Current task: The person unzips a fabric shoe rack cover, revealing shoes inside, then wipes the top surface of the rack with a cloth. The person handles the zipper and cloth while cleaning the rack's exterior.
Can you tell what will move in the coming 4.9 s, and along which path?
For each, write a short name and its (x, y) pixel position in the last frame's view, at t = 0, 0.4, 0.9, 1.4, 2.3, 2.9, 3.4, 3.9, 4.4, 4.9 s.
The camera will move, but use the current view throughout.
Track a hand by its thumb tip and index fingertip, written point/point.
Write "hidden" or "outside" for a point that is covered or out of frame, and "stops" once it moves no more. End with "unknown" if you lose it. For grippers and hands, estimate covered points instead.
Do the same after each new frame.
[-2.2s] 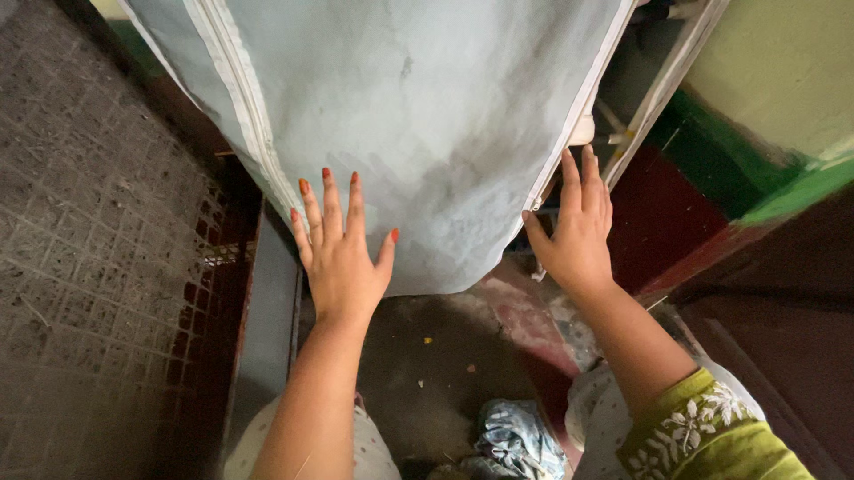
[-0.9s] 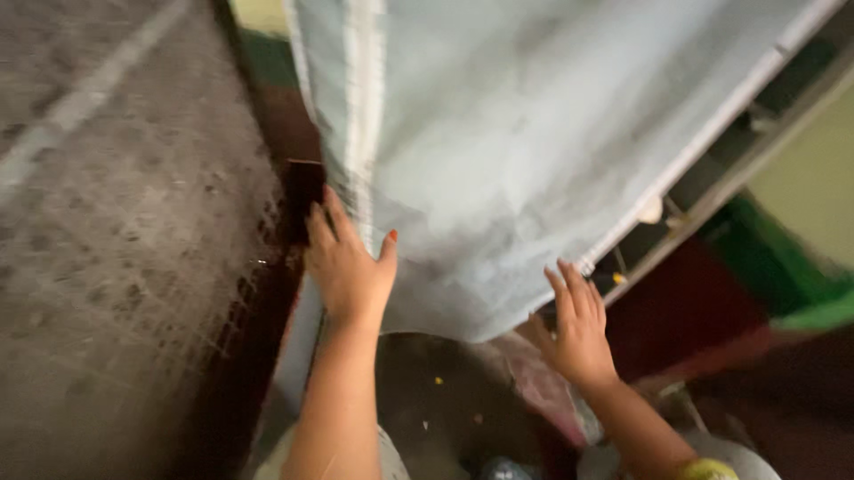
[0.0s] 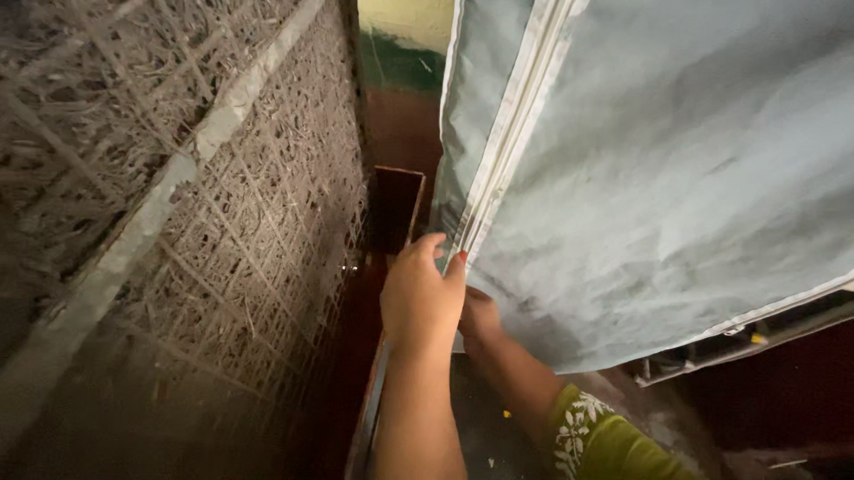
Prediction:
grey fabric shoe rack cover flap: (681, 147) (681, 147) (681, 147) (681, 147) (642, 164) (651, 153) (684, 144) (685, 152) (698, 135) (690, 135)
left hand: (458, 256)/(438, 237) (461, 257)/(440, 238) (449, 258)/(436, 244) (461, 259)/(439, 246) (458, 266)/(436, 255) (459, 294)/(446, 282) (454, 291)/(449, 278) (459, 279)/(456, 277) stops
right hand: (449, 285)/(442, 293) (458, 280)/(450, 285) (459, 289)/(453, 288) (460, 292)/(450, 290) (462, 288)/(453, 289) (462, 274)/(457, 279) (459, 274)/(457, 281) (465, 275)/(463, 275) stops

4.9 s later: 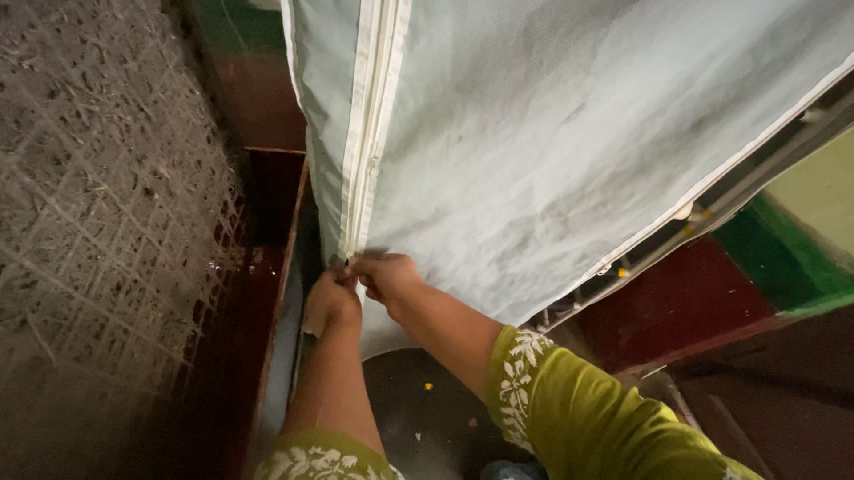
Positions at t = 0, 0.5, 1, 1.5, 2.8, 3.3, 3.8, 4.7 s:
grey fabric shoe rack cover flap: (547, 93) (561, 84) (551, 98) (554, 87) (546, 96) (548, 94) (547, 100) (572, 108)
white zipper pull: (348, 263) (354, 253) (344, 253) (345, 240) (345, 233) (346, 220) (347, 210) (335, 190)
left hand: (344, 273)/(343, 272) (359, 274)/(352, 275) (347, 252)/(315, 265) (340, 249)/(334, 237) (343, 244)/(332, 241) (345, 242)/(332, 244) (343, 244)/(333, 248) (342, 224)/(326, 212)
right hand: (352, 264)/(352, 261) (356, 249)/(355, 248) (348, 244)/(350, 248) (349, 243)/(348, 245) (350, 231)/(351, 236) (351, 221)/(351, 224) (350, 208)/(354, 209) (379, 238)/(371, 232)

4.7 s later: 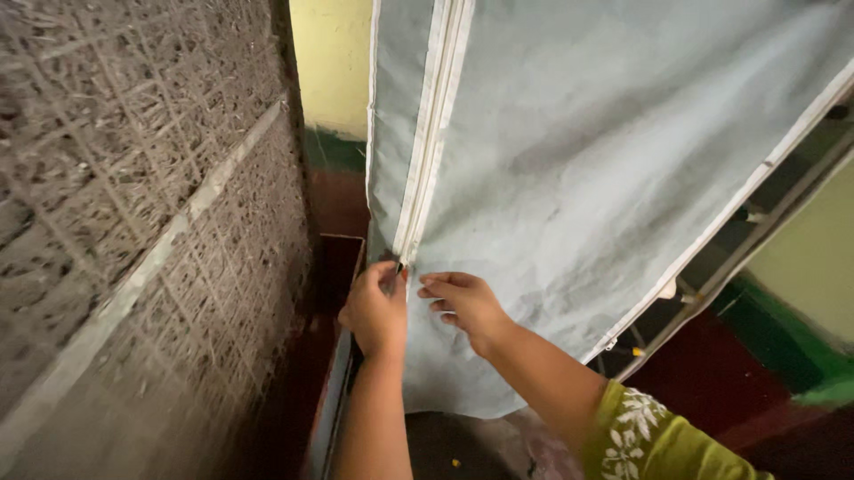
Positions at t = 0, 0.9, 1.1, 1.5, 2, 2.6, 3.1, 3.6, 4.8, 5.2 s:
grey fabric shoe rack cover flap: (560, 173) (547, 208) (547, 208) (547, 208) (541, 164) (530, 162) (525, 161) stops
white zipper pull: (403, 260) (403, 260) (403, 260) (403, 260) (403, 260) (398, 235) (398, 240) stops
left hand: (401, 276)/(390, 268) (368, 387)/(354, 372) (368, 403)/(354, 387) (388, 281)/(376, 274) (399, 259)/(392, 251) (408, 266)/(392, 247) (400, 262)/(396, 251) (396, 262)/(397, 254) (378, 247)/(397, 252) (377, 252)/(394, 254)
right hand: (431, 283)/(424, 280) (421, 355)/(410, 345) (428, 325)/(417, 318) (438, 287)/(433, 281) (414, 247)/(415, 232) (398, 244)/(398, 216) (404, 248)/(400, 224) (402, 247)/(396, 222) (404, 241)/(393, 221) (413, 247)/(391, 229)

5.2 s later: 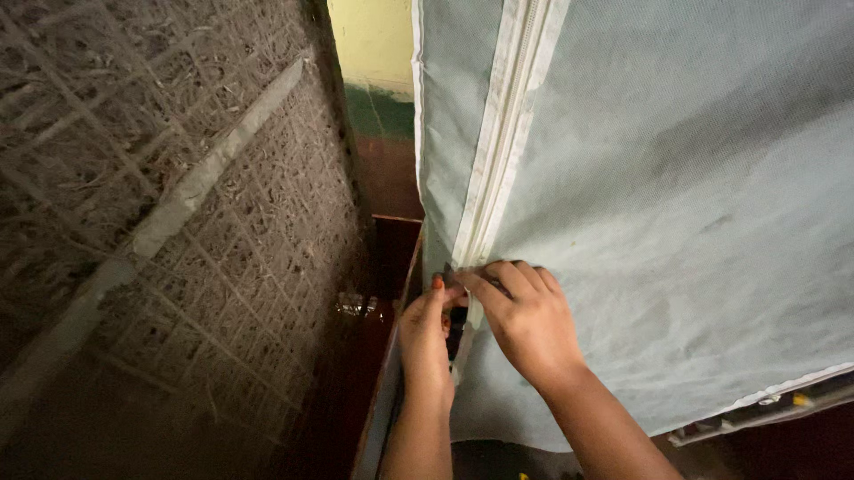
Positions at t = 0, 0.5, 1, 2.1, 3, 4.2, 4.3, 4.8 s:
white zipper pull: (464, 284) (463, 286) (464, 279) (467, 282) hidden (480, 283) (476, 282) (479, 271)
left hand: (440, 287)/(462, 290) (442, 284)/(463, 300) (455, 292)/(468, 290) (467, 298)/(460, 280) (467, 296)/(463, 287) (478, 291)/(462, 284) stops
right hand: (490, 299)/(464, 272) (488, 300)/(465, 271) (480, 291)/(467, 268) (475, 295)/(473, 280) (475, 293)/(473, 270) (484, 287)/(482, 279) (480, 288)/(479, 278) (481, 274)/(479, 265)

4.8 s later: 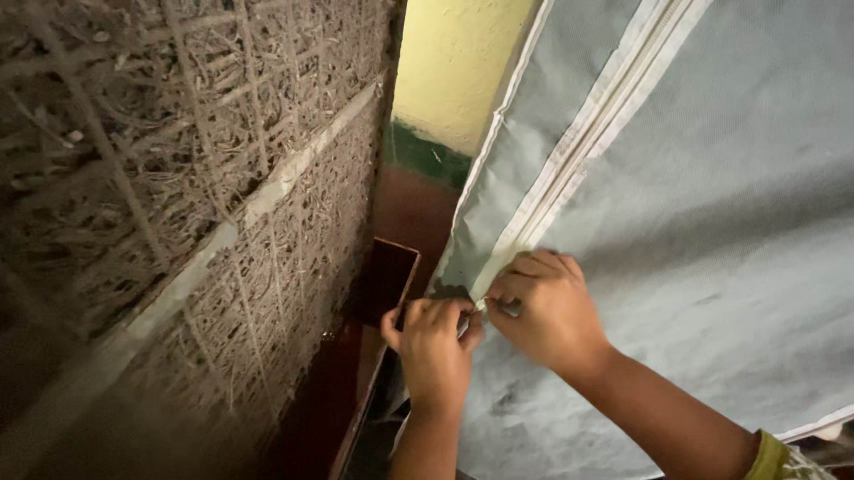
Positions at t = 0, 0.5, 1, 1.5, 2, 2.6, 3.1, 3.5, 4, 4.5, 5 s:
grey fabric shoe rack cover flap: (687, 287) (694, 282) (698, 283) (705, 295) (705, 310) (677, 320) (668, 343) (665, 348) (671, 336) (672, 324) (685, 323)
white zipper pull: (484, 304) (494, 293) (509, 273) (533, 246) (553, 230) (562, 219) (570, 213) (581, 202) (609, 165) (608, 149) (610, 150)
left hand: (477, 322)/(468, 311) (475, 319)/(468, 311) (474, 322)/(466, 316) (476, 322)/(469, 312) (481, 320)/(469, 312) (470, 331)/(459, 317) (459, 341)/(446, 328) (460, 343)/(447, 330) (460, 337)/(447, 325) (472, 328)/(456, 317) (496, 326)/(506, 278)
right hand: (496, 305)/(497, 296) (508, 290)/(511, 282) (523, 273)/(525, 266) (550, 242)/(554, 236) (576, 225)/(583, 220) (599, 213)/(612, 216) (615, 213)/(622, 216) (630, 203)/(640, 207) (671, 161)/(680, 156) (655, 147)/(667, 145) (655, 143)/(662, 141)

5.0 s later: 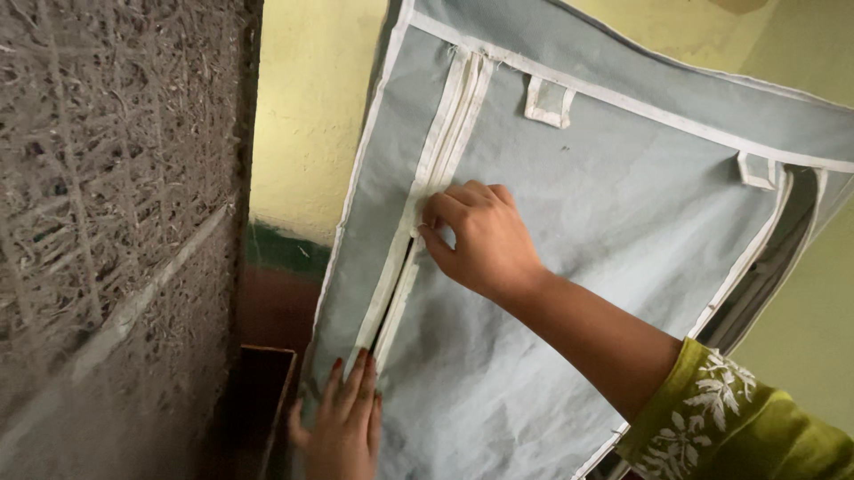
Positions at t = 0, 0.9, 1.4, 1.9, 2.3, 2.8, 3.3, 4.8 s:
grey fabric shoe rack cover flap: (514, 347) (532, 359) (539, 335) (537, 333) (508, 363) (485, 333) (516, 340) (532, 359)
white zipper pull: (416, 233) (450, 94) (469, 88) stops
left hand: (373, 403)/(371, 354) (379, 408)/(365, 372) (390, 399)/(374, 368) (391, 406)/(381, 397) (373, 431)/(366, 429) outside outside outside
right hand: (425, 228)/(430, 226) (459, 79)/(470, 75) (495, 206)/(514, 169) (560, 435)/(589, 426) (585, 462)/(636, 465) outside outside outside

